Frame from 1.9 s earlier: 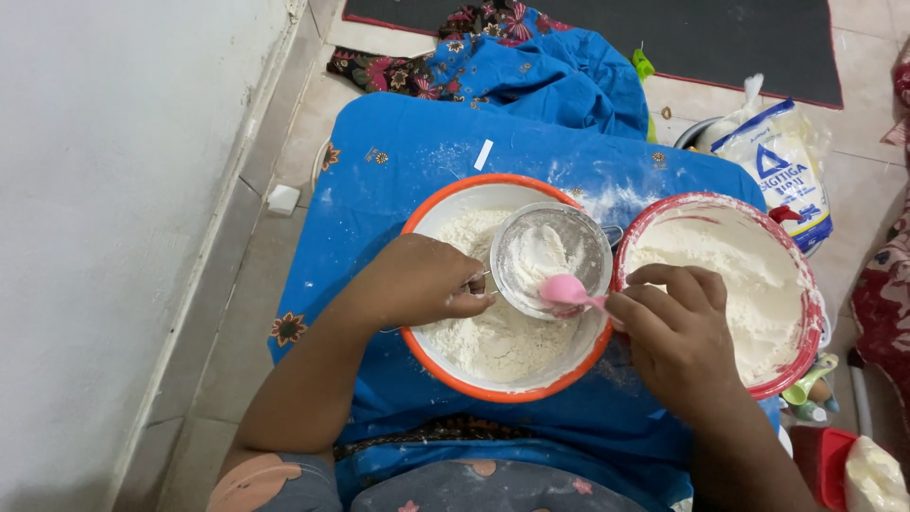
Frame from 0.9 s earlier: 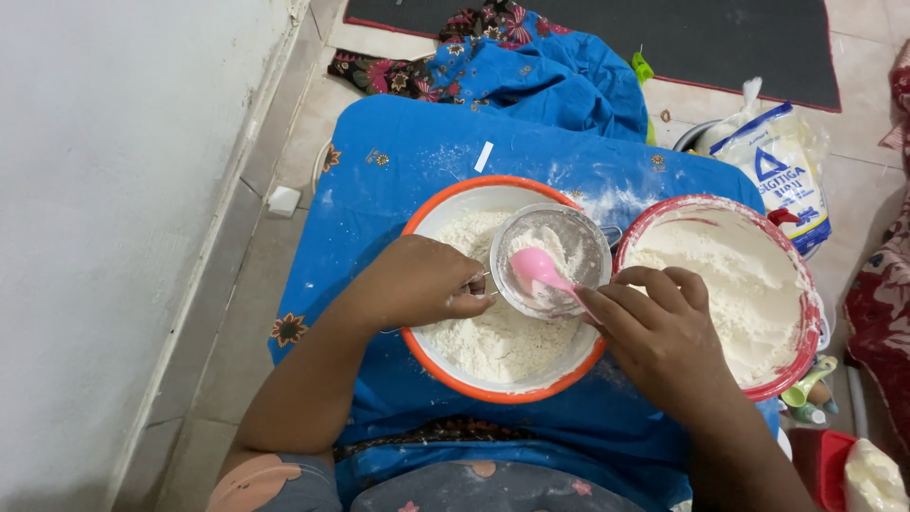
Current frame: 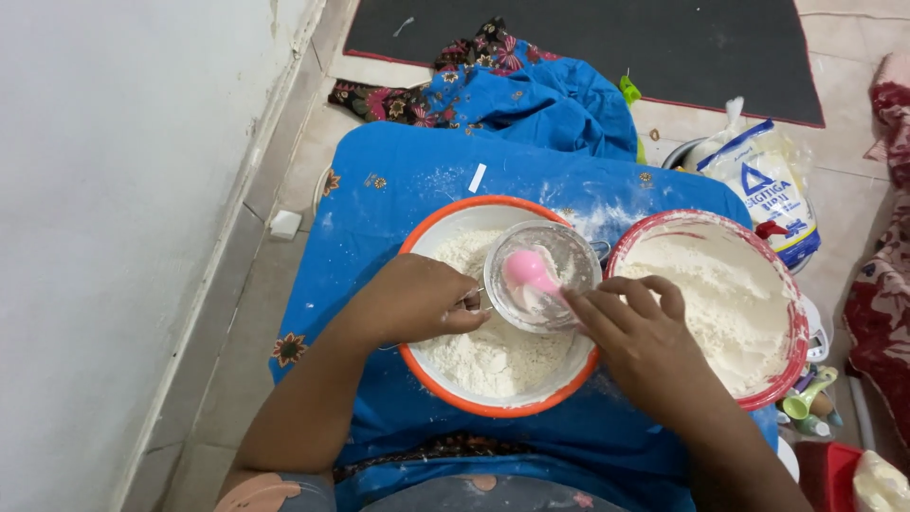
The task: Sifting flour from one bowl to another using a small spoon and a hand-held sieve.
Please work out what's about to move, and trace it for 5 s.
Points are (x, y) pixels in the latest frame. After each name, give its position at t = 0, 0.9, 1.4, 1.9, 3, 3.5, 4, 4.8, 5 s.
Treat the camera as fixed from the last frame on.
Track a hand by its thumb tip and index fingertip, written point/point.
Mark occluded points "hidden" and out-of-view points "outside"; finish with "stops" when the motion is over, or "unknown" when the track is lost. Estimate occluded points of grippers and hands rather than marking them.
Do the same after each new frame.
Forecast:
pink plastic spoon: (540, 279) (561, 316) (554, 289) (534, 290) (537, 283) (548, 285) (559, 275) (569, 268) (555, 276)
right hand: (585, 337)/(564, 291) (579, 345)/(581, 333) (594, 321)/(584, 301) (581, 345)/(561, 307) (581, 329)/(571, 301) (585, 322)/(583, 302) (592, 310)/(598, 301) (602, 302)/(609, 298) (586, 314)/(592, 302)

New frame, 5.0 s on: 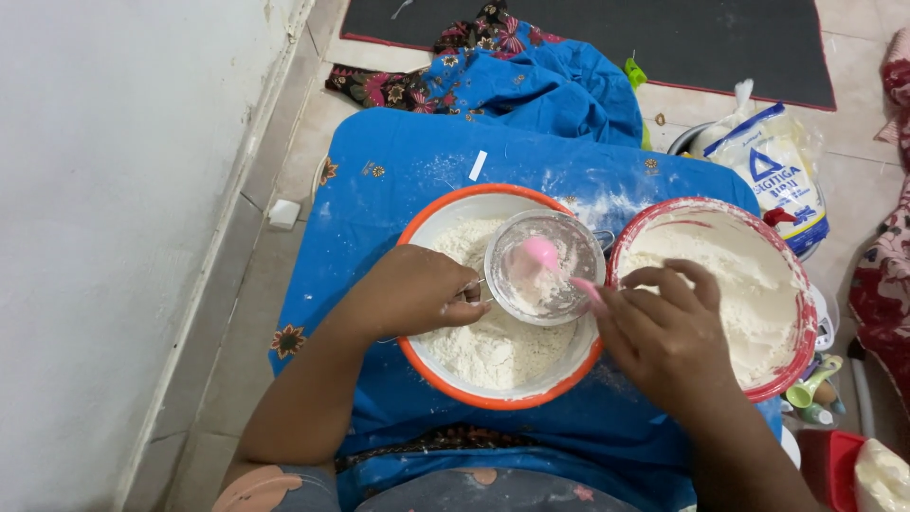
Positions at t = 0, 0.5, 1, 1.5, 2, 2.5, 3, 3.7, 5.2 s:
pink plastic spoon: (559, 267) (544, 270) (555, 291) (574, 260) (572, 288) (565, 286) (560, 285) (555, 282) (592, 265)
right hand: (592, 307)/(597, 295) (587, 311)/(587, 300) (596, 312)/(596, 298) (606, 294)/(613, 280) (606, 306)/(615, 302) (601, 309)/(609, 305) (596, 311)/(606, 305) (593, 313)/(601, 305) (645, 300)/(637, 282)

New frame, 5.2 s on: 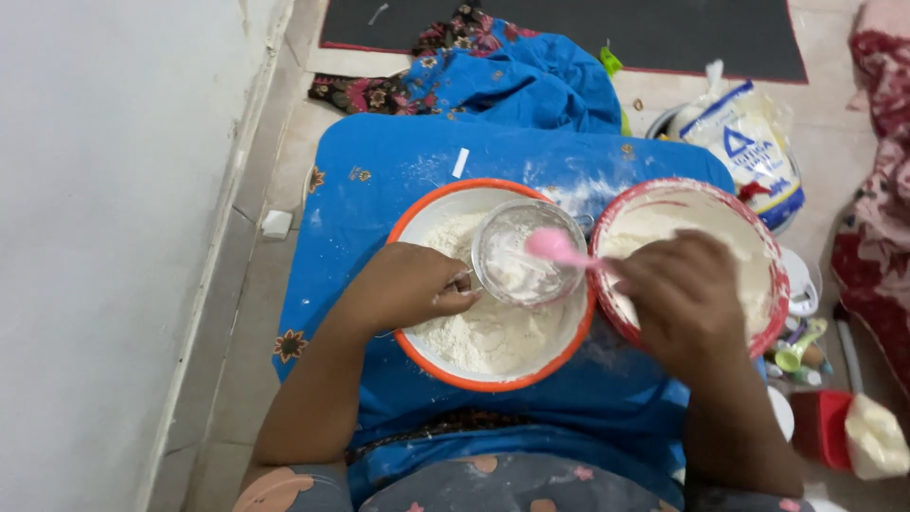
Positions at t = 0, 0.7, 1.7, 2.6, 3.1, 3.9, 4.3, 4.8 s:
pink plastic spoon: (564, 252) (717, 299) (653, 311) (676, 295) (654, 264) (534, 258) (539, 258) (528, 261)
right hand: (618, 281)/(608, 265) (757, 312)/(757, 303) (680, 322)/(673, 311) (721, 310)/(718, 305) (697, 294)/(685, 309) (576, 285)/(548, 271) (577, 280)/(570, 254) (574, 281)/(563, 263)

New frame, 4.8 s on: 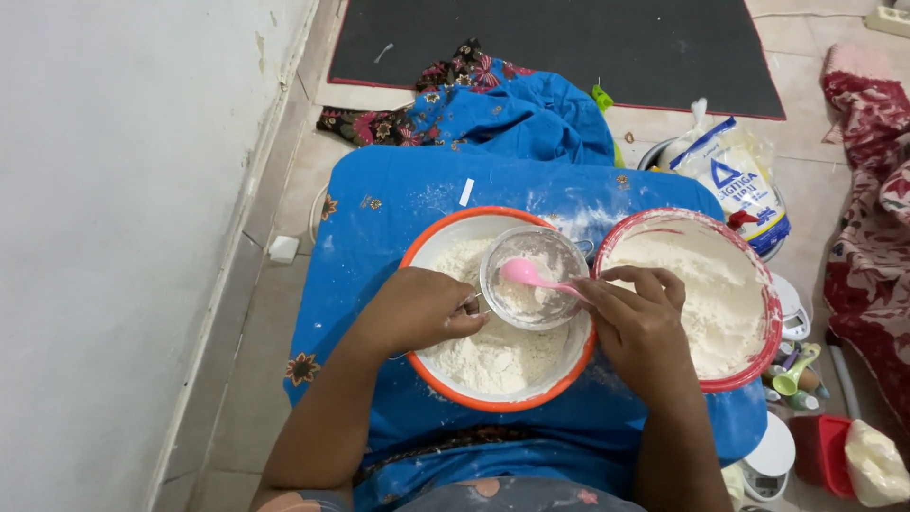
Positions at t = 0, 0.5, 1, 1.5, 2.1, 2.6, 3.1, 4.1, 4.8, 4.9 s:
pink plastic spoon: (539, 280) (542, 281) (544, 283) (554, 291) (555, 292) (555, 319) (545, 294) stops
right hand: (583, 300)/(572, 282) (584, 302)/(569, 285) (579, 305)/(569, 287) (583, 318)/(577, 301) (587, 322)/(583, 301) (591, 331)/(586, 319) (575, 311)/(576, 299) stops

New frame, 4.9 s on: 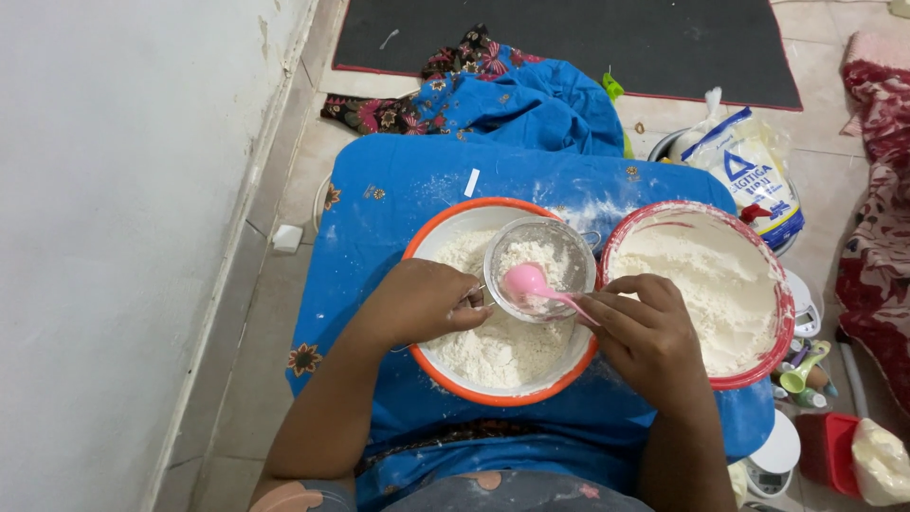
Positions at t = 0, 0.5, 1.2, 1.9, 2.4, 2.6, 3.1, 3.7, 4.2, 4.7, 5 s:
pink plastic spoon: (545, 290) (549, 272) (545, 278) stops

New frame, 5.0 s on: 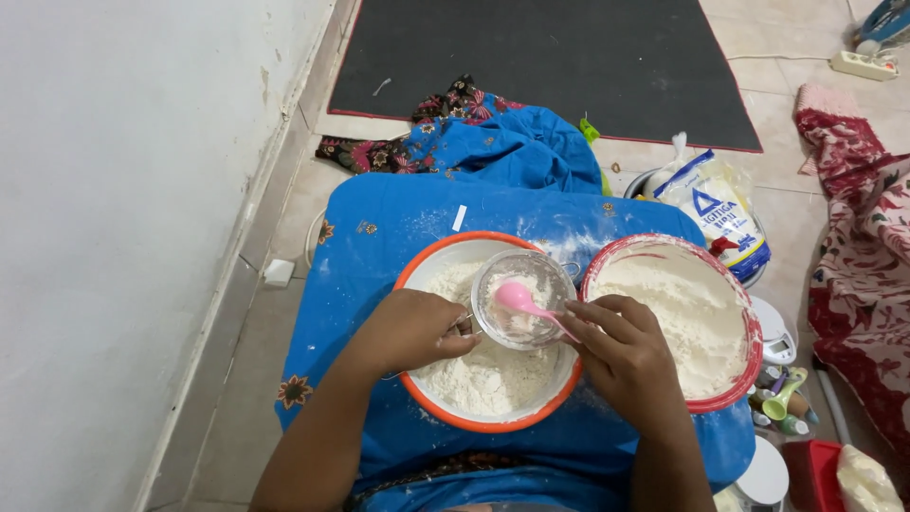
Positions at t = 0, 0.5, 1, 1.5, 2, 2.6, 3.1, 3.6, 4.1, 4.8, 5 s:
pink plastic spoon: (533, 307) (538, 303) (539, 303) (533, 333) (528, 312) (548, 291) (529, 306) (521, 332) (544, 288) (541, 316) (532, 326)
right hand: (567, 342)/(560, 316) (576, 337)/(568, 315) (573, 338)/(566, 316) (563, 359)/(560, 336) (561, 344)/(558, 322) (575, 327)/(578, 310) (560, 333)/(558, 321) (557, 353)/(553, 339) (569, 321)/(570, 304) (584, 332)/(569, 318) (575, 335)/(562, 328)

